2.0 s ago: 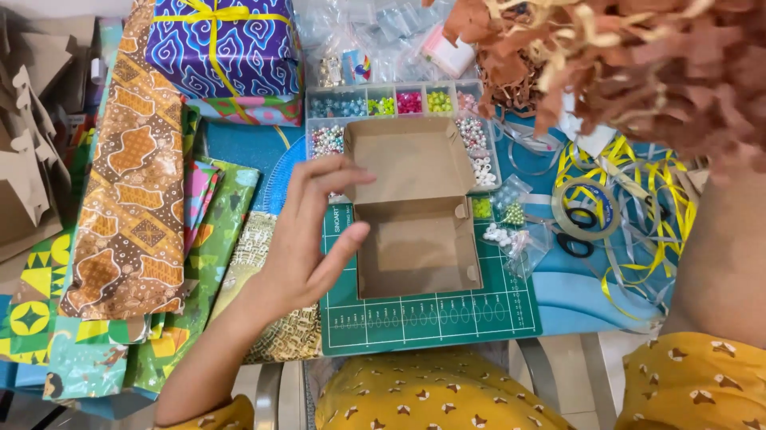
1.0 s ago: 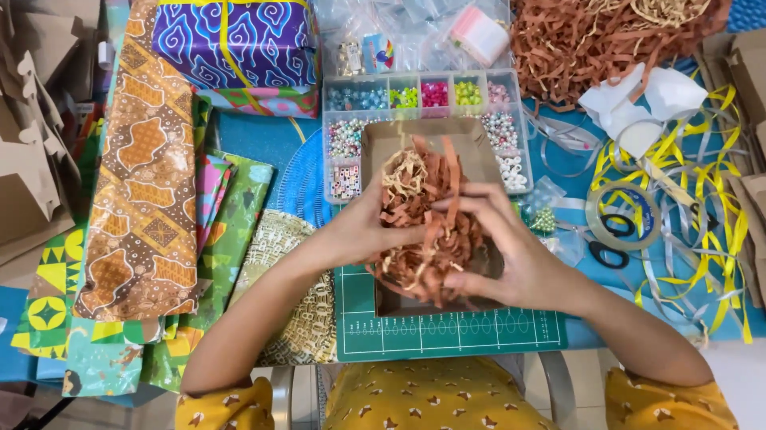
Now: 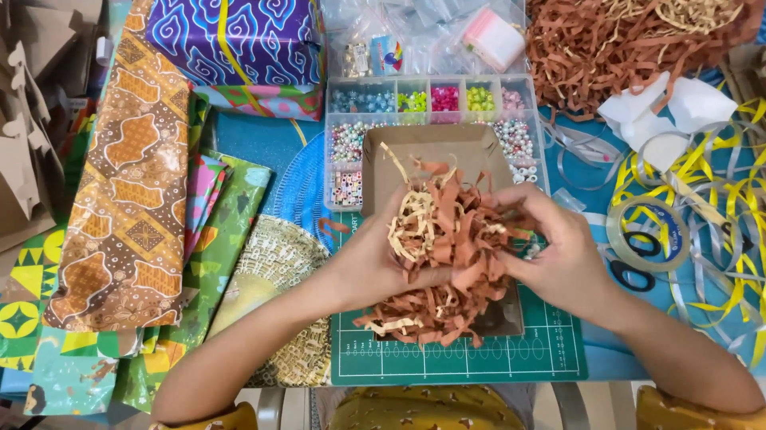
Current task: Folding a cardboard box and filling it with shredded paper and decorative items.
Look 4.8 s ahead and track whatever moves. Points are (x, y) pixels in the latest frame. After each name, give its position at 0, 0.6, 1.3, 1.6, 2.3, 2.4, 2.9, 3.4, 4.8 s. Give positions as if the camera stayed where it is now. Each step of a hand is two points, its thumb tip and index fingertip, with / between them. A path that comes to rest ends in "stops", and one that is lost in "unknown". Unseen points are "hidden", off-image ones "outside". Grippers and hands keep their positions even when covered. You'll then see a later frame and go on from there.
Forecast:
bunch of brown and cream shredded paper: (445, 248) (451, 228) (442, 242) (437, 240) (439, 238) (435, 243) (442, 247) (453, 247) (447, 250)
left hand: (454, 274)/(443, 169) (423, 224)/(422, 169) (456, 251)/(426, 177) (443, 251)/(417, 165) (421, 219)/(409, 162) (421, 230)/(405, 170) (410, 218)/(421, 175) (439, 270)/(440, 199) (399, 331)/(378, 227)
right hand: (481, 255)/(491, 205) (571, 206)/(580, 180) (465, 265)/(473, 205) (476, 246)/(484, 239) (500, 273)/(483, 267) (482, 313)/(473, 286) (487, 346)/(506, 304) (478, 272)/(498, 218) (488, 278)/(520, 207)

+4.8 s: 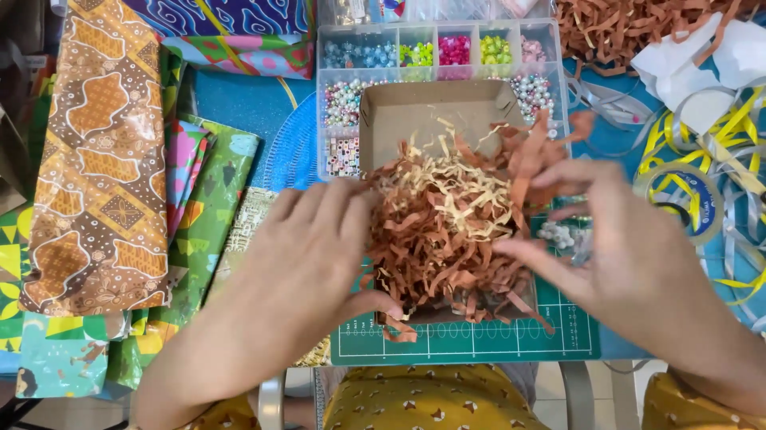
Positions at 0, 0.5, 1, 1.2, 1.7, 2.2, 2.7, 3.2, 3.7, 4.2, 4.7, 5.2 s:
bunch of brown and cream shredded paper: (455, 227) (494, 202) (496, 205) (448, 244) (440, 237) (445, 254) (441, 259) (450, 250) (442, 243) (459, 258) stops
left hand: (400, 315)/(377, 201) (432, 260)/(439, 128) (415, 246)/(397, 170) (421, 301)/(409, 205) (375, 293)/(359, 181) (408, 379)/(361, 208) (367, 335)/(373, 291) (406, 240)/(414, 240) (386, 191)/(397, 155) (414, 200)/(414, 198) (376, 237)/(425, 220) (388, 266)/(407, 269)
right hand: (501, 258)/(541, 177) (505, 234)/(512, 157) (576, 200)/(560, 141) (480, 268)/(465, 228) (441, 305)/(411, 269) (515, 261)/(488, 191) (468, 251)/(443, 213) (479, 315)/(444, 283) (420, 296)/(413, 283) (492, 247)/(477, 224) (518, 244)/(488, 214) (512, 269)/(472, 248)

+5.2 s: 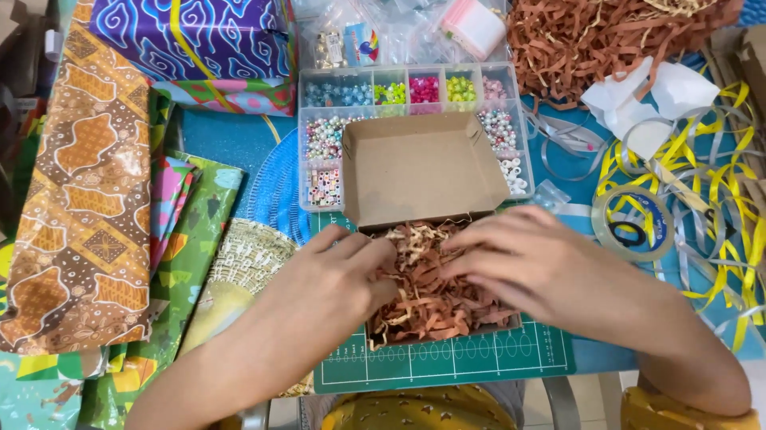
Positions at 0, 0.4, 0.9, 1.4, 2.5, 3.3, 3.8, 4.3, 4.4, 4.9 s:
brown cardboard box with hinged lid: (431, 225) (428, 225) (425, 224) (421, 224) (412, 221) (428, 231) (423, 231) (419, 234) (420, 234) (411, 236)
bunch of brown and cream shredded paper: (436, 284) (442, 281) (432, 284) (424, 279) (424, 276) (427, 275) (420, 288) (433, 285) (431, 284) (433, 302)
left hand: (367, 293)/(386, 296) (392, 298)/(404, 300) (374, 294)/(386, 299) (375, 298)/(378, 305) (386, 309)/(386, 264) (357, 297)/(375, 299) (430, 399)/(362, 363) (454, 333)/(473, 298) (471, 336)/(480, 275) (464, 303)/(441, 268)
right hand: (483, 291)/(446, 272) (522, 279)/(510, 257) (446, 268)/(437, 257) (443, 342)/(435, 319) (447, 324)/(447, 308) (424, 336)/(402, 331) (454, 293)/(435, 276) (514, 329)/(494, 303) (482, 358)/(473, 311) (516, 306)/(516, 277)

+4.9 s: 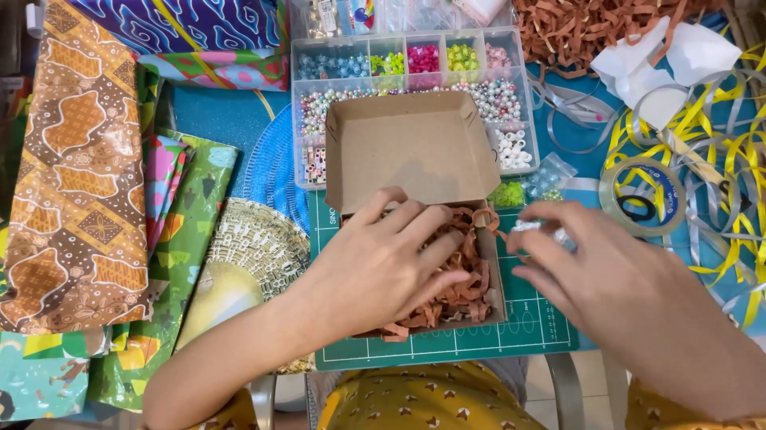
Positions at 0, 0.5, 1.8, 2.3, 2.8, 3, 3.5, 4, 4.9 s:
brown cardboard box with hinged lid: (414, 210) (418, 209) (414, 211) (407, 220) (404, 220) (399, 216) (386, 206) (392, 206) (395, 204)
bunch of brown and cream shredded paper: (437, 277) (428, 276) (405, 269) stops
small bag of blue beads: (548, 176) (548, 176) (557, 172) (452, 235) (449, 232) (449, 230) (436, 223) stops
small bag of lime green beads: (507, 193) (507, 193) (507, 193) (507, 193) (507, 193) hidden hidden hidden (347, 239)
left hand: (470, 278)/(446, 242) (391, 232)/(411, 219) (328, 215)/(320, 174) (315, 210)/(322, 178) (320, 219)/(308, 198) (309, 213)/(308, 190) (299, 196)/(320, 163) (300, 199)/(300, 178) (302, 197)/(304, 177)
right hand: (523, 281)/(523, 251) (481, 250)/(457, 240) (578, 170)/(573, 160) (465, 237)/(471, 216) (460, 221)/(464, 211) (478, 213)/(484, 201) (490, 219)/(480, 189) (523, 200)/(504, 190) (340, 219)/(332, 218)

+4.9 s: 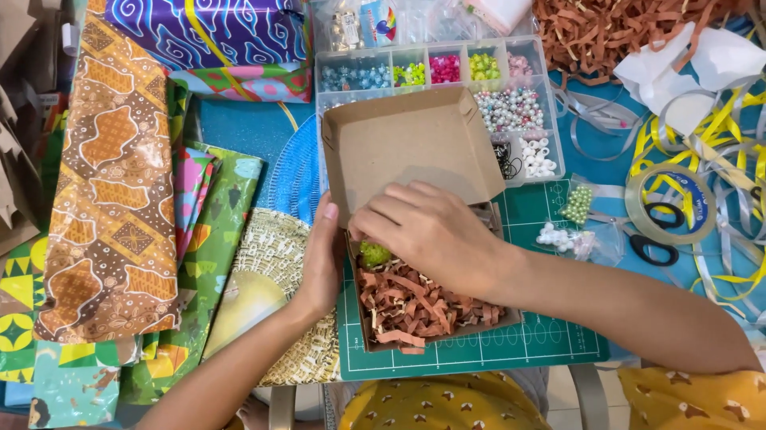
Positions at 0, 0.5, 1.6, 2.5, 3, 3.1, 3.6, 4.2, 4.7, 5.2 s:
small bag of white beads: (554, 238) hidden (569, 277) (407, 319) stops
small bag of pale green pearls: (577, 203) (577, 203) (577, 203) (577, 203) (580, 201) (581, 203) (583, 208) (532, 202) (541, 203) (464, 300)
left hand: (330, 210)/(328, 190) (329, 208)/(351, 180) (335, 214)/(331, 194) (333, 211)/(336, 186) (332, 207)/(349, 177) (332, 207)/(351, 176) (331, 206)/(339, 182) (333, 213)/(325, 195) stops
right hand: (368, 232)/(362, 232) (514, 225)/(509, 214) (613, 276)/(596, 256) (558, 206)/(542, 197) (576, 221)/(591, 178) (580, 218)/(593, 186) (622, 197)/(620, 202) (547, 196)/(546, 197) (565, 189)/(561, 181) (497, 297)/(477, 302)

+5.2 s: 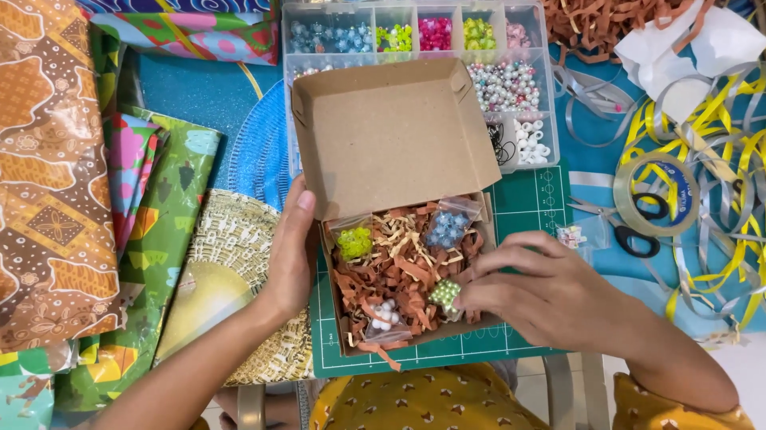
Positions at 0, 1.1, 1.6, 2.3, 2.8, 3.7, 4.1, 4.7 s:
brown cardboard box with hinged lid: (401, 205) (392, 208) (396, 205) (403, 205) (396, 203) (410, 204) (430, 204) (453, 242)
small bag of pale green pearls: (448, 296) (465, 299) stops
small bag of letter beads: (571, 236) (571, 236) (580, 214) (400, 250) (412, 255) stops
small clear bag of jewelry findings: (564, 268) (564, 268) (564, 268) (564, 268) (564, 268) (482, 282) (422, 279) (439, 284)
left hand: (305, 200)/(301, 173) (305, 193)/(323, 152) (309, 191)/(329, 152) (308, 196)/(301, 169) (310, 197)/(299, 168) (322, 200)/(326, 162) (325, 207)/(327, 160) (346, 233)/(354, 194)
right hand: (483, 296)/(463, 302) (594, 246)/(579, 218) (598, 228)/(596, 211) (396, 222)/(374, 209) (540, 252)/(533, 227) (522, 289)/(519, 269) (441, 280)/(436, 262) (543, 221)/(591, 183)

